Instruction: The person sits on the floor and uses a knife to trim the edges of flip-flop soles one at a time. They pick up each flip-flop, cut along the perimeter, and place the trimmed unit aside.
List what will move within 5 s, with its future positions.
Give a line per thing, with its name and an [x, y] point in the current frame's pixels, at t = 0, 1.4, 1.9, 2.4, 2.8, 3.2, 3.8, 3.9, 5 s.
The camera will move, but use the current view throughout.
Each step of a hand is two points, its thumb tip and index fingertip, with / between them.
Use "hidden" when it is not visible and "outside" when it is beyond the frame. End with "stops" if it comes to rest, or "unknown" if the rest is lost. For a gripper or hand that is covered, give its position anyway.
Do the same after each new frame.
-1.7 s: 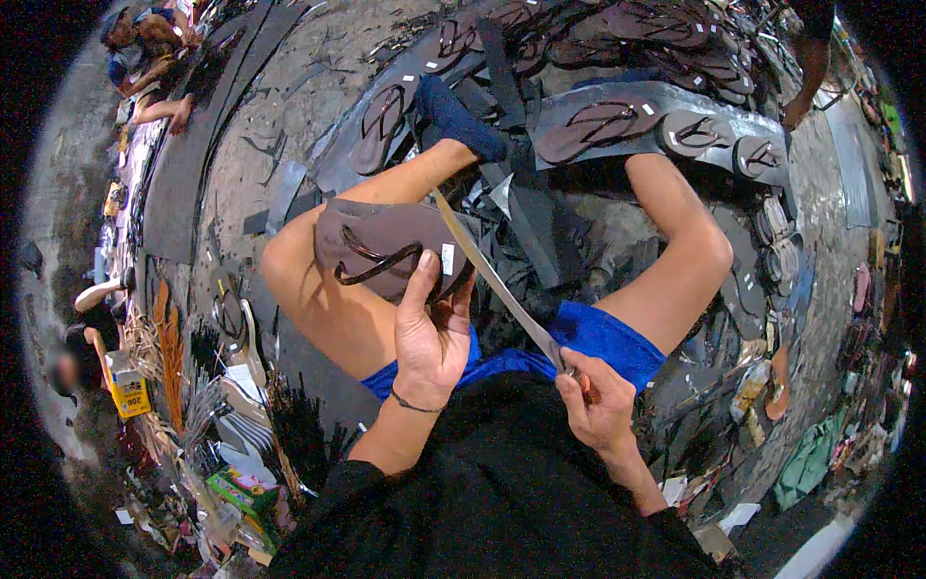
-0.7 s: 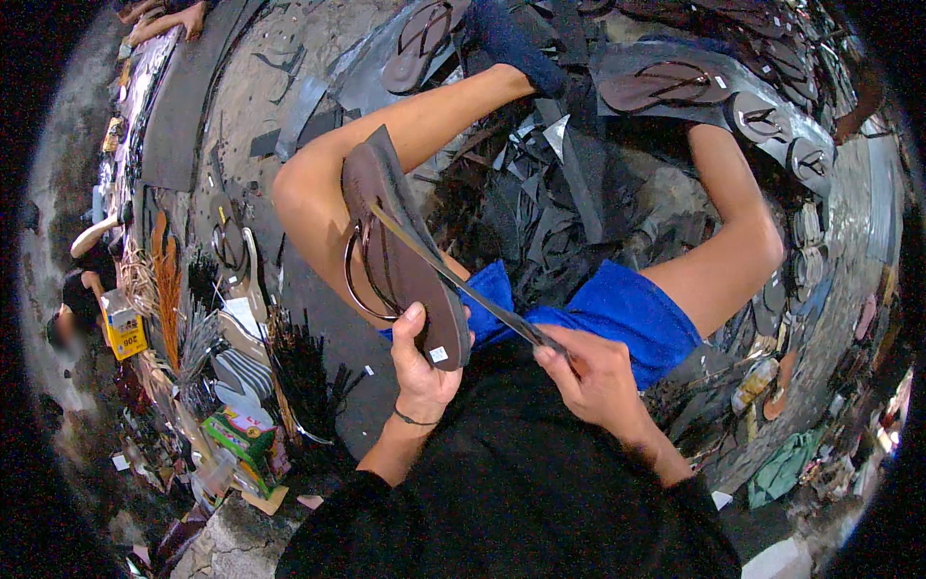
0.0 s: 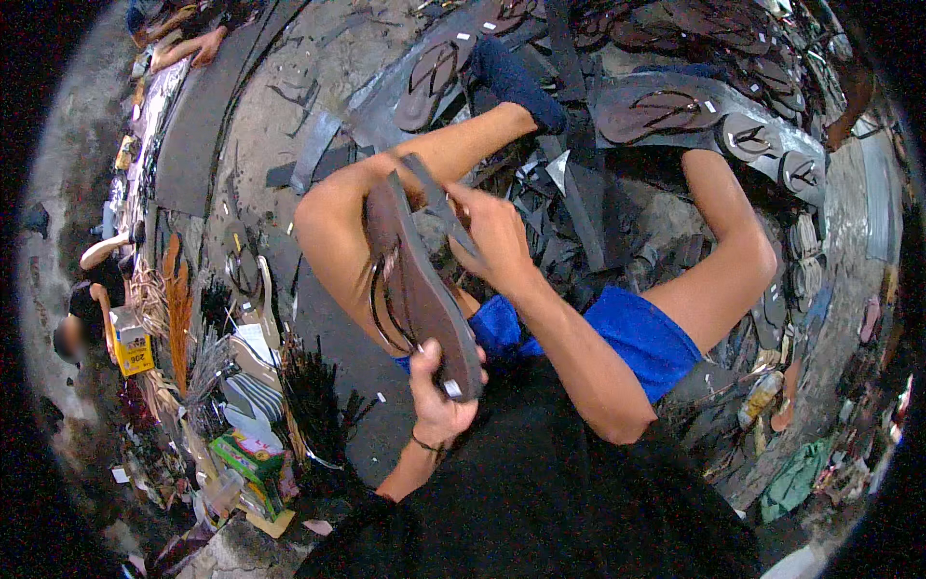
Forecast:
long knife with orange handle: [431, 200] [437, 286] [451, 172] [536, 288] [516, 289] [527, 258] [748, 194] [718, 206] [629, 156]
brown flip-flop: [420, 287] [459, 373] [404, 275] [434, 229] [439, 250] [446, 258] [774, 31] [715, 27] [715, 27]
brown flip-flop: [660, 114] [660, 114] [660, 114] [660, 114] [660, 114] [660, 114] [666, 104] [652, 89] [567, 117]
brown flip-flop: [747, 138] [747, 138] [747, 138] [747, 138] [747, 138] [747, 138] [748, 135] [742, 122] [686, 127]
brown flip-flop: [800, 174] [800, 174] [800, 174] [800, 174] [800, 174] [800, 174] [807, 172] [802, 165] [764, 148]
left hand: [424, 347]/[456, 331] [493, 327]/[490, 297] [487, 367]/[491, 313] [452, 230]/[477, 218] [457, 269]/[480, 259] [471, 274]/[485, 263] [605, 110]/[612, 118] [570, 101]/[576, 104] [612, 133]/[619, 160]
right hand: [449, 201]/[451, 188] [544, 312]/[532, 279] [545, 284]/[519, 232] [587, 358]/[603, 334] [572, 355]/[586, 331] [539, 292]/[541, 290] [719, 204]/[718, 203] [694, 226]/[698, 219] [606, 208]/[622, 205]

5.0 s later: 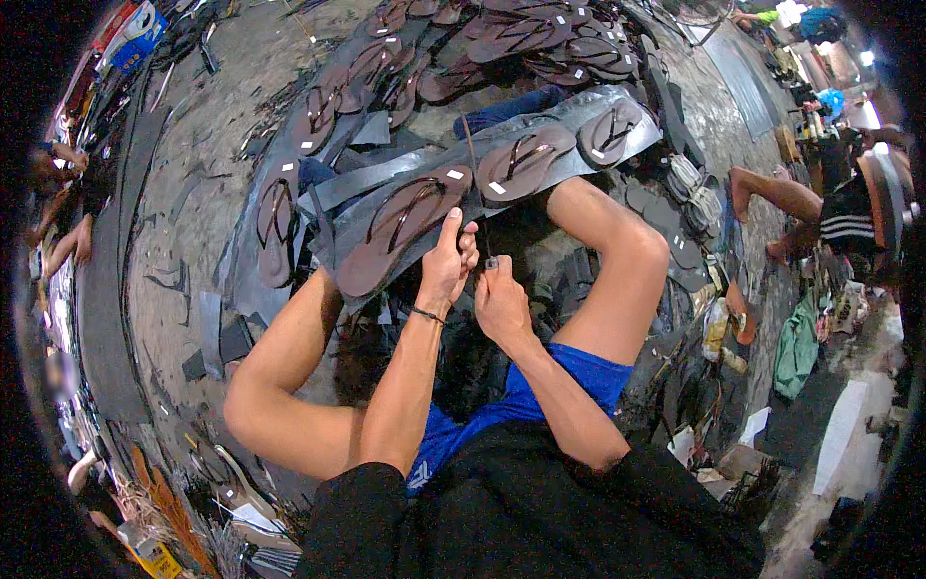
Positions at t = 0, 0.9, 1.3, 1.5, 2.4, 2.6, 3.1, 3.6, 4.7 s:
long knife with orange handle: [482, 217] [422, 206] [457, 218] [441, 349] [528, 213] [482, 133] [467, 360] [446, 362] [359, 389]
brown flip-flop: [405, 226] [368, 394] [440, 429] [452, 417] [455, 390] [418, 361] [348, 381] [347, 388] [343, 442]
left hand: [454, 210]/[473, 231] [364, 380]/[345, 332] [385, 361]/[376, 341] [405, 352]/[383, 323] [458, 468]/[445, 409] [420, 396]/[410, 364] [343, 360]/[352, 337] [355, 378]/[358, 353] [357, 452]/[360, 419]
right hand: [482, 277]/[495, 267] [438, 294]/[424, 281] [482, 368]/[453, 329] [471, 387]/[458, 364] [499, 311]/[480, 285] [491, 227]/[469, 222] [528, 406]/[529, 382] [517, 408]/[518, 384] [467, 437]/[453, 411]

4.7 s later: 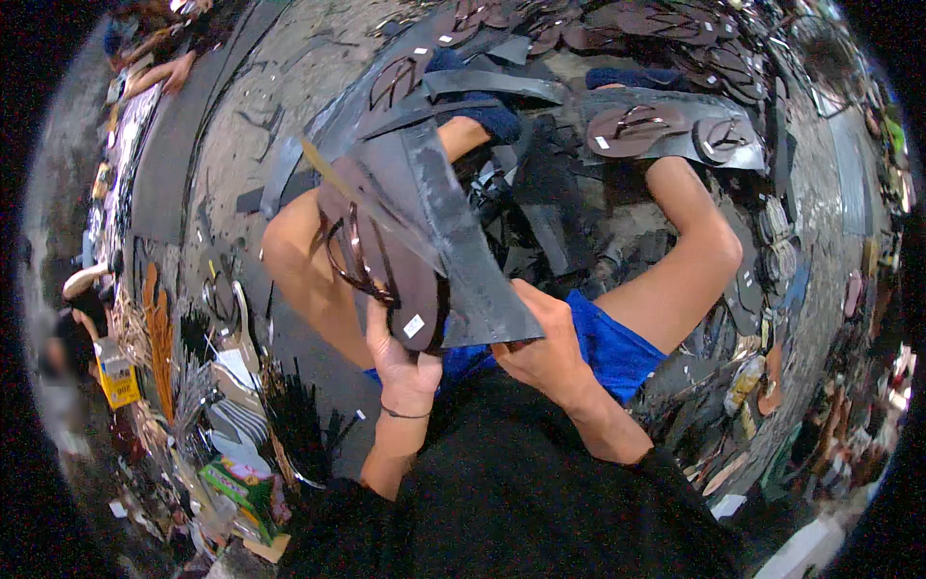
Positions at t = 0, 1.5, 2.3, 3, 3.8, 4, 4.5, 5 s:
long knife with orange handle: [412, 239] hidden [428, 302] [401, 303] [354, 304] [442, 186] [464, 225] [441, 282]
brown flip-flop: [379, 258] [390, 287] [368, 362] [391, 372] [406, 385] [372, 250] [386, 212] [391, 261]
left hand: [379, 301]/[397, 274] [380, 335]/[398, 313] [306, 254]/[336, 248] [370, 316]/[379, 299] [424, 332]/[416, 291] [388, 303]/[359, 246] [387, 203]/[422, 183] [403, 282]/[426, 269]
right hand: [493, 334]/[494, 299] [415, 174]/[416, 174] [521, 357]/[517, 330] [526, 339]/[518, 295] [466, 293]/[430, 256] [481, 239]/[446, 182] [533, 299]/[557, 254] [506, 345]/[513, 315]

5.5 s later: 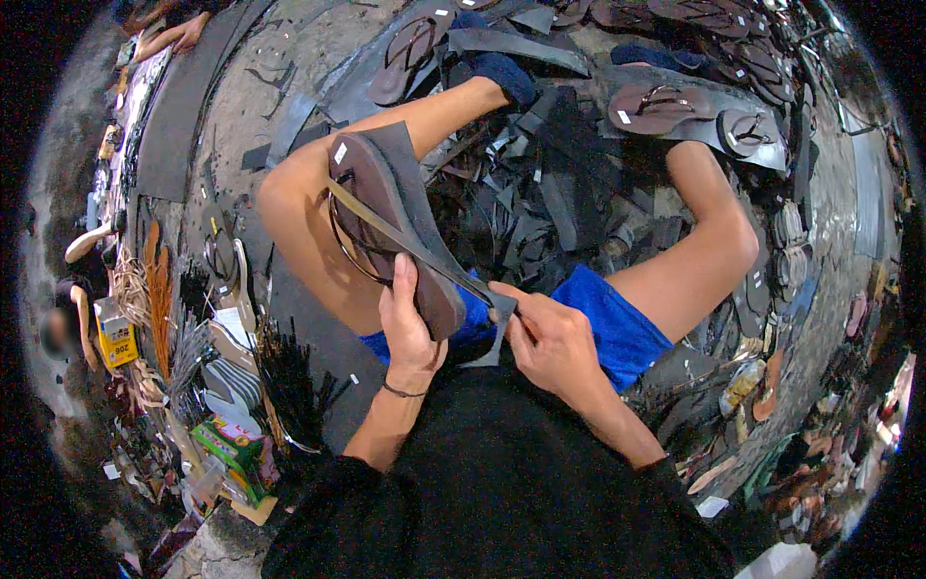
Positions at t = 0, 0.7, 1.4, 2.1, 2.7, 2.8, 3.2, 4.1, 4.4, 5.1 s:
long knife with orange handle: [434, 263] [468, 134] [435, 306] [453, 253] [559, 212] [543, 248] [518, 247] [745, 161] [671, 192] [616, 165]
brown flip-flop: [394, 236] [444, 274] [393, 336] [383, 318] [409, 166] [405, 169] [403, 203] [712, 2] [755, 30] [755, 30]
brown flip-flop: [660, 107] [660, 107] [660, 107] [660, 107] [660, 107] [660, 107] [660, 107] [660, 107] [595, 86] [541, 102]
brown flip-flop: [744, 132] [744, 132] [744, 132] [744, 132] [744, 132] [744, 132] [744, 132] [744, 132] [711, 108] [672, 108]
left hand: [391, 260]/[418, 256] [454, 319]/[446, 298] [309, 234]/[334, 216] [344, 240]/[344, 205] [454, 166]/[463, 147] [447, 173]/[459, 154] [435, 221]/[453, 206] [620, 127]/[626, 136] [538, 114]/[548, 121] [590, 110]/[603, 142]
right hand: [505, 322]/[498, 285] [455, 178]/[458, 190] [515, 356]/[517, 325] [560, 307]/[551, 271] [593, 310]/[605, 283] [580, 327]/[592, 302] [574, 335]/[589, 306] [731, 164]/[708, 161] [642, 223]/[648, 213] [592, 212]/[608, 210]

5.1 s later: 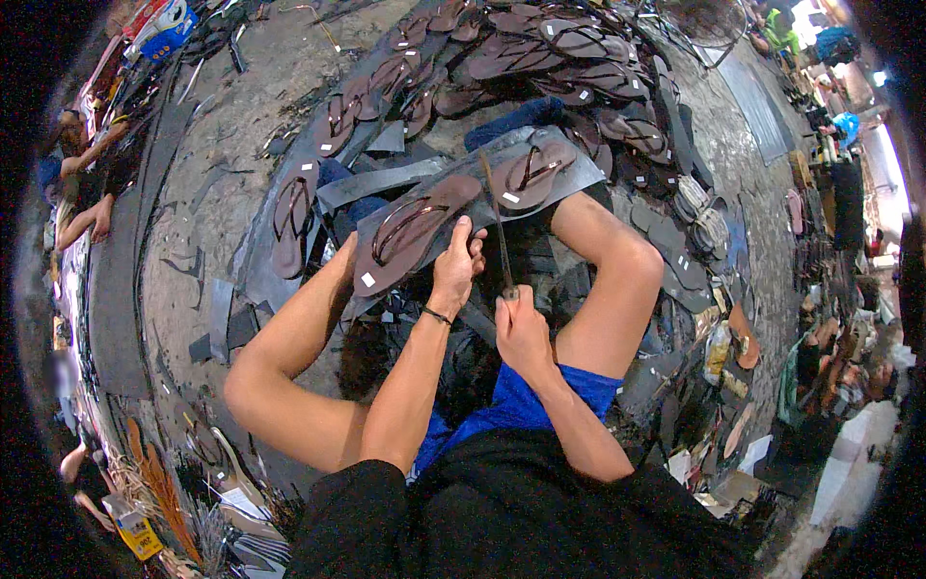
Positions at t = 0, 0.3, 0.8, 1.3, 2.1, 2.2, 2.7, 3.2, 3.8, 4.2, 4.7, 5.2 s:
long knife with orange handle: [503, 253] [483, 207] [394, 190] [371, 207] [417, 363] [408, 372] [361, 396] [351, 386] [387, 302] [373, 310] [406, 431] [388, 437]
brown flip-flop: [415, 233] [408, 233] [342, 271] [333, 293] [325, 372] [324, 379] [326, 401] [322, 408] [390, 444] [396, 454] [358, 505] [370, 502]
left hand: [461, 216]/[484, 237] [457, 219]/[480, 235] [352, 332]/[341, 297] [394, 327]/[379, 307] [357, 382]/[365, 356] [357, 393]/[365, 367] [356, 424]/[367, 397] [351, 440]/[359, 414] [421, 496]/[381, 441] [370, 439]/[342, 396] [262, 421]/[270, 408] [314, 443]/[305, 417]
right hand: [499, 305]/[513, 295] [487, 263]/[496, 260] [432, 239]/[414, 239] [430, 291]/[431, 258] [497, 410]/[496, 384] [487, 416]/[484, 390] [446, 433]/[449, 412] [436, 420]/[421, 388] [394, 374]/[397, 364] [402, 392]/[404, 367] [495, 452]/[482, 428] [482, 455]/[473, 427]

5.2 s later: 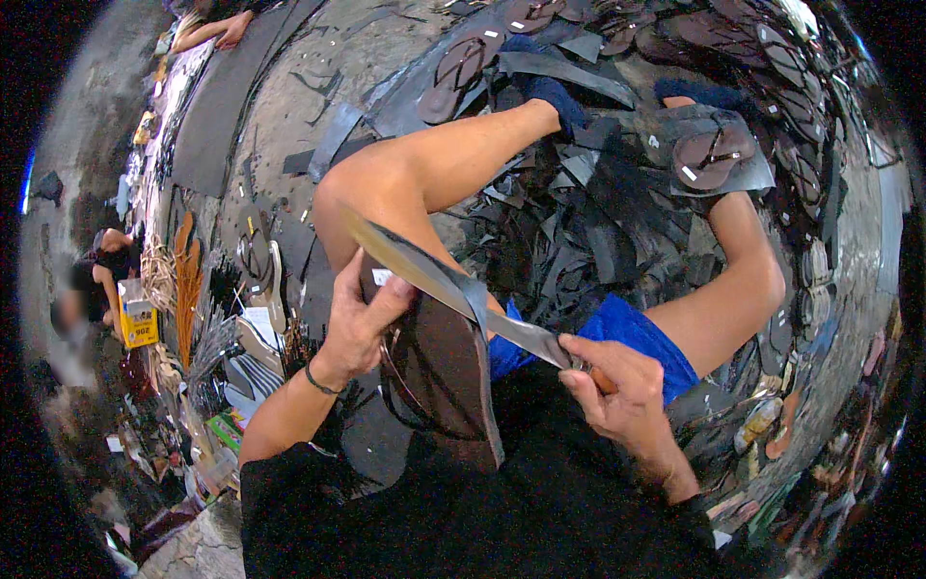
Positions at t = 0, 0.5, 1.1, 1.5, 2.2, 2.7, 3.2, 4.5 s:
long knife with orange handle: [477, 308] [433, 262] [579, 168] [583, 297] [511, 337] [447, 294] [448, 161] [454, 292]
brown flip-flop: [438, 365] [469, 375] [449, 245] [466, 213] [438, 293] [434, 313] [455, 328] [438, 365]
left hand: [399, 274]/[401, 244] [480, 317]/[475, 272] [445, 259]/[478, 225] [444, 220]/[467, 199] [426, 317]/[441, 295] [428, 330]/[448, 312] [468, 366]/[453, 323] [452, 315]/[454, 289]
right hand: [562, 376]/[570, 343] [544, 300]/[525, 271] [596, 275]/[596, 215] [612, 373]/[626, 349] [575, 392]/[577, 365] [512, 342]/[515, 316] [471, 213]/[486, 214] [574, 338]/[569, 299]

